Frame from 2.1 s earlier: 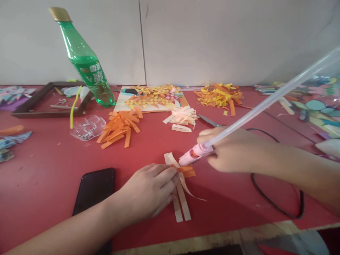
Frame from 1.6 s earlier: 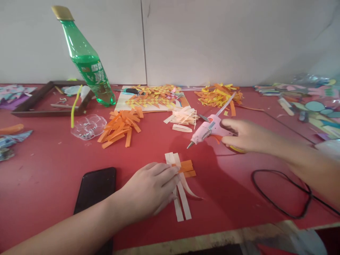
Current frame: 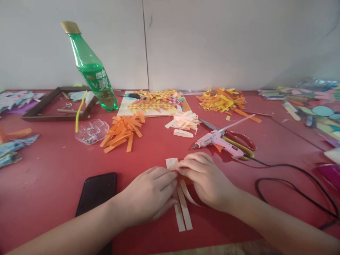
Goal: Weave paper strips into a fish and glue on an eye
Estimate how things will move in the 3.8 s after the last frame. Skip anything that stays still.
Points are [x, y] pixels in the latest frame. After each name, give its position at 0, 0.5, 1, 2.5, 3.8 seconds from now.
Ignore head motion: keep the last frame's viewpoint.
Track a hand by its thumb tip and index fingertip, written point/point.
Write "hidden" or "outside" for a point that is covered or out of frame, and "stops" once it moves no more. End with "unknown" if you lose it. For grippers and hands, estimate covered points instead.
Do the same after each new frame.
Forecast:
left hand: [175, 199]/[176, 185] [176, 199]/[176, 184] [177, 203]/[178, 186] [179, 201]/[177, 195] [177, 207]/[181, 189]
right hand: [190, 174]/[177, 174] [197, 186]/[186, 188] [191, 182]/[184, 183] [199, 178]/[187, 178] [227, 144]/[229, 143]

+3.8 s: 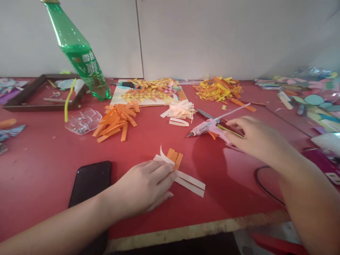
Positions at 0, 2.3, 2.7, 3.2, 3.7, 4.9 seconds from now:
pink hot glue gun: [210, 127] [211, 157] [205, 158] [204, 157] [204, 158] hidden
left hand: [171, 191]/[175, 175] [171, 188]/[174, 173] [170, 184]/[173, 172] stops
right hand: [222, 131]/[223, 131] [222, 163]/[229, 165] [216, 161]/[222, 162] [215, 161]/[223, 161] [217, 162]/[226, 162] unknown

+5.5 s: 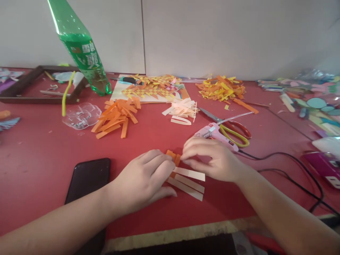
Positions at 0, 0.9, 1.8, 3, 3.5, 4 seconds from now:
woven orange and cream paper strips: [174, 171] [175, 160] [173, 165] [172, 150] [168, 163] [170, 165]
left hand: [177, 190]/[172, 172] [172, 168]/[169, 158] [176, 162]/[164, 148] [167, 148]/[159, 147] [168, 154]/[166, 156] [172, 157]/[175, 159]
right hand: [187, 161]/[182, 163] [181, 160]/[177, 163] [176, 161]/[178, 165] [195, 142]/[205, 156] [189, 159]/[190, 166] [174, 170]/[180, 153]

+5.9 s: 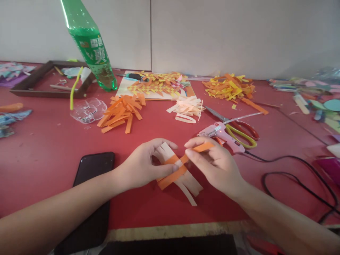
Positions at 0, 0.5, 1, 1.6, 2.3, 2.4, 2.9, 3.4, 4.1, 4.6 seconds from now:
woven orange and cream paper strips: [174, 169] [171, 160] [173, 162] [173, 163] [174, 167] [175, 167] [177, 170] [180, 172] [176, 173] [177, 175]
black smartphone: [90, 196] [90, 196] [90, 196] [90, 196] [90, 196] [90, 196] [90, 196] [90, 196] [108, 207] [115, 199]
left hand: [180, 166]/[176, 151] [175, 151]/[168, 140] [178, 161]/[174, 148] [177, 152]/[173, 156] [176, 153]/[175, 156] [175, 152]/[175, 156] [177, 158]/[173, 161] [167, 151]/[164, 145] [130, 162]/[120, 158] [179, 159]/[177, 156]
right hand: [188, 152]/[186, 148] [191, 155]/[191, 155] [184, 158]/[193, 153] [184, 159]/[186, 156] [184, 160]/[183, 161] [184, 161]/[182, 161] [185, 162]/[188, 166] [189, 159]/[191, 166] [183, 159]/[184, 165] [184, 160]/[185, 165]

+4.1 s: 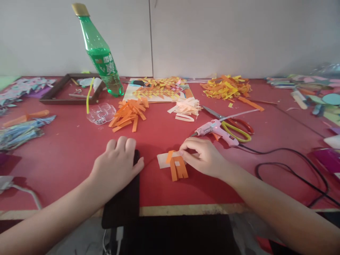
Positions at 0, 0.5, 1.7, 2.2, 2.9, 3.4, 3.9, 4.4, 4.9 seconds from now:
pink hot glue gun: [214, 127] [214, 127] [214, 127] [212, 129] [233, 123] [212, 152] [221, 143] [231, 132] [219, 142]
woven orange and cream paper strips: [176, 163] [176, 165] [183, 167] [176, 146] [167, 129] [165, 127] [176, 132] [178, 138] [168, 131]
black smartphone: [122, 187] [127, 181] stops
left hand: [137, 155]/[129, 153] [178, 150]/[177, 149] [183, 161]/[180, 155] [171, 137]/[164, 135] [163, 130]/[161, 132] [159, 129]/[158, 129] [170, 135]/[171, 140] [171, 133]/[174, 137] [163, 133]/[168, 133]
right hand: [181, 152]/[182, 156] [182, 152]/[183, 156] [187, 148]/[182, 146] [218, 134]/[223, 137] [214, 128]/[217, 126] [195, 149]/[195, 146] unknown

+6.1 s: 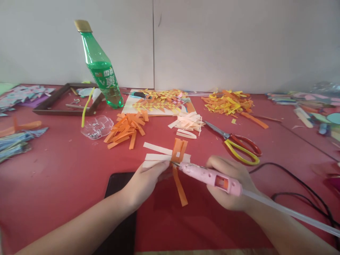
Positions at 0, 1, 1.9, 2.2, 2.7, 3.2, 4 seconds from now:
pink hot glue gun: [211, 178] [210, 175] [209, 167] [222, 136] [223, 126] [226, 142] [243, 135]
woven orange and cream paper strips: [176, 157] [174, 155] [170, 152] [168, 151] [165, 147] [158, 146] [176, 155]
left hand: [169, 160]/[178, 158] [166, 158]/[176, 156] [163, 155]/[171, 153] [162, 154]/[168, 155] [161, 152]/[164, 152] [152, 152]/[157, 148] [169, 159]/[172, 158]
right hand: [211, 175]/[218, 183] [213, 175]/[219, 180] [216, 171]/[215, 171] [220, 148]/[219, 148] [225, 133]/[228, 132] [233, 143]/[234, 140] [193, 157]/[195, 152]

